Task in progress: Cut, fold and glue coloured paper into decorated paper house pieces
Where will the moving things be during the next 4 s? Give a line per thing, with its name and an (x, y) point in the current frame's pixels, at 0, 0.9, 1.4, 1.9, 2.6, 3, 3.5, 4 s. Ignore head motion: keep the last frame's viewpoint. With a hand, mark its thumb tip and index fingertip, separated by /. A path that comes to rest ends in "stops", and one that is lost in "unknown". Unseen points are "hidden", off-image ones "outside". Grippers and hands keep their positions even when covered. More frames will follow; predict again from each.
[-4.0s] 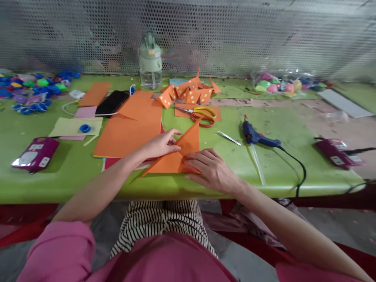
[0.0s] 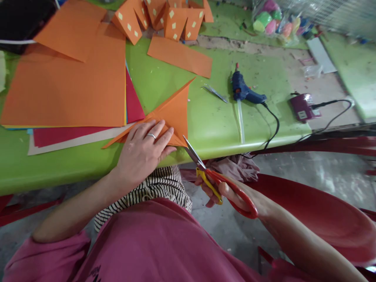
red and yellow scissors: (214, 180) (213, 179) (213, 179) (213, 179) (213, 179) (212, 171) (210, 170) (207, 169)
left hand: (173, 147)/(172, 129) (171, 146)/(172, 130) (171, 146)/(172, 130) (173, 145)/(172, 127) (173, 145)/(170, 128) (172, 144)/(172, 126) (171, 144)/(172, 122) (172, 144)/(173, 119)
right hand: (222, 185)/(195, 184) (218, 183)/(194, 183) (214, 182)/(197, 184) (215, 184)/(197, 185) (210, 182)/(202, 188) (209, 176)/(196, 177) (206, 173)/(195, 175) (203, 171)/(197, 178)

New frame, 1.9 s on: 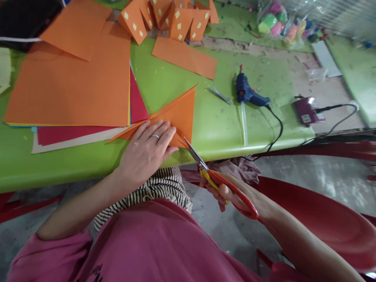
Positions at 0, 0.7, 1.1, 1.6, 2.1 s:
red and yellow scissors: (216, 182) (216, 182) (215, 174) (213, 172) (211, 172)
left hand: (176, 146)/(175, 128) (176, 146)/(174, 129) (175, 145)/(175, 127) (174, 145)/(176, 123) (175, 145)/(177, 120)
right hand: (218, 187)/(199, 187) (214, 185)/(204, 190) (213, 179)/(198, 179) (209, 176)/(197, 177) (207, 174)/(199, 180)

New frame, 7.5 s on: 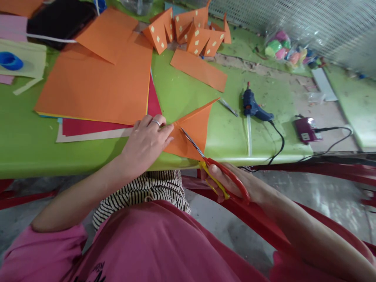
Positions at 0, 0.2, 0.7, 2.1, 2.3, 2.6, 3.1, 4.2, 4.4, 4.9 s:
folded orange paper triangle: (187, 135) (187, 135) (187, 134) (186, 136) (186, 135) (185, 136) (191, 141) (213, 105) (188, 110) (208, 86)
red and yellow scissors: (215, 170) (215, 170) (216, 167) (217, 166) (231, 170) (240, 120) (216, 85) stops
stack of coloured paper sheets: (99, 82) (99, 82) (99, 82) (99, 82) (99, 82) (99, 82) (99, 82) (99, 82) (99, 82) (99, 71)
left hand: (167, 135)/(169, 128) (167, 136)/(170, 128) (167, 135)/(170, 126) (168, 135)/(171, 126) (167, 134)/(170, 126) (176, 150)/(172, 125) (160, 151)/(168, 143) (157, 127)/(169, 89) (127, 124)/(133, 107) (144, 117)/(150, 107)
right hand: (206, 165)/(215, 184) (205, 167)/(211, 185) (208, 159)/(206, 178) (200, 157)/(206, 178) (219, 176)/(223, 179) (227, 125)/(239, 130) (206, 132)/(203, 112) (250, 114)/(238, 102) (235, 115)/(227, 106) (249, 100)/(236, 112)

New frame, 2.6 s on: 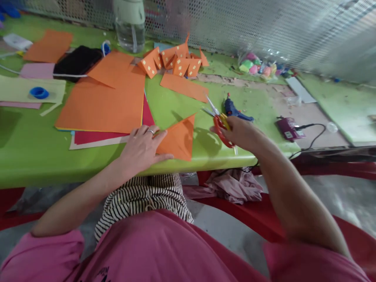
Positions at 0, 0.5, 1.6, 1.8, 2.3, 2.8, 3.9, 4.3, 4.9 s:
folded orange paper triangle: (176, 140) (180, 144) (191, 113) (175, 118) (187, 99) (184, 108) (167, 129) (167, 126) (168, 131)
red and yellow scissors: (220, 124) (199, 99) stops
stack of coloured paper sheets: (105, 103) (105, 103) (105, 103) (105, 103) (106, 95) (99, 95) (93, 97) stops
left hand: (169, 152)/(164, 132) (155, 153)/(161, 147) (150, 132)/(156, 103) (126, 133)/(131, 119) (140, 126)/(145, 118) (144, 136)/(138, 130) (165, 158)/(163, 137) (165, 158)/(165, 139) (161, 143)/(158, 142)
right hand: (211, 129)/(222, 132) (193, 136)/(189, 120) (219, 117)/(209, 109) (210, 119)/(203, 113) (217, 107)/(211, 117) (204, 115)/(198, 118) (180, 128)/(182, 134) (186, 122)/(189, 130) (180, 130)/(181, 135)

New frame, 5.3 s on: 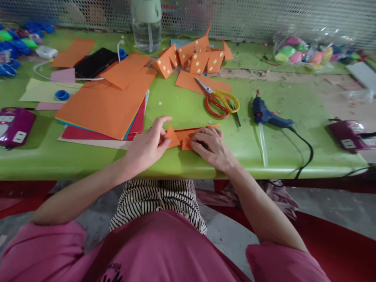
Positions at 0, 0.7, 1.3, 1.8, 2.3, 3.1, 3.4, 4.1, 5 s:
left hand: (167, 140)/(170, 124) (172, 140)/(172, 138) (169, 146)/(178, 142) (166, 145)/(178, 138) (169, 146)/(175, 141) (168, 146)/(177, 142) (171, 149)/(177, 143) (192, 182)/(179, 143) (183, 173)/(180, 143)
right hand: (191, 140)/(191, 146) (190, 139)/(188, 138) (188, 145)/(185, 142) (191, 145)/(185, 139) (194, 145)/(187, 141) (186, 152)/(185, 141) (185, 155)/(184, 141) (183, 157)/(184, 142) (187, 155)/(184, 140)

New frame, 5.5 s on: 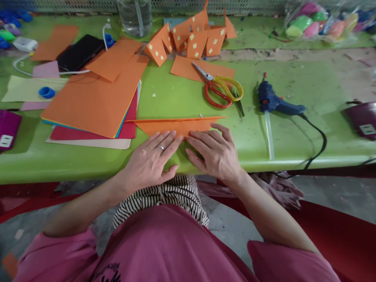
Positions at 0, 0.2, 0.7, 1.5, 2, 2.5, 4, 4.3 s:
left hand: (177, 163)/(179, 138) (183, 168)/(180, 137) (186, 173)/(179, 138) (182, 176)/(176, 138) (175, 175)/(168, 137) (177, 171)/(167, 140) (181, 162)/(174, 118) (181, 162)/(172, 127)
right hand: (188, 148)/(183, 140) (188, 148)/(183, 139) (202, 148)/(201, 137) (173, 158)/(172, 131) (188, 150)/(182, 133) (174, 159)/(177, 131) (172, 158)/(173, 133) (182, 152)/(181, 131)

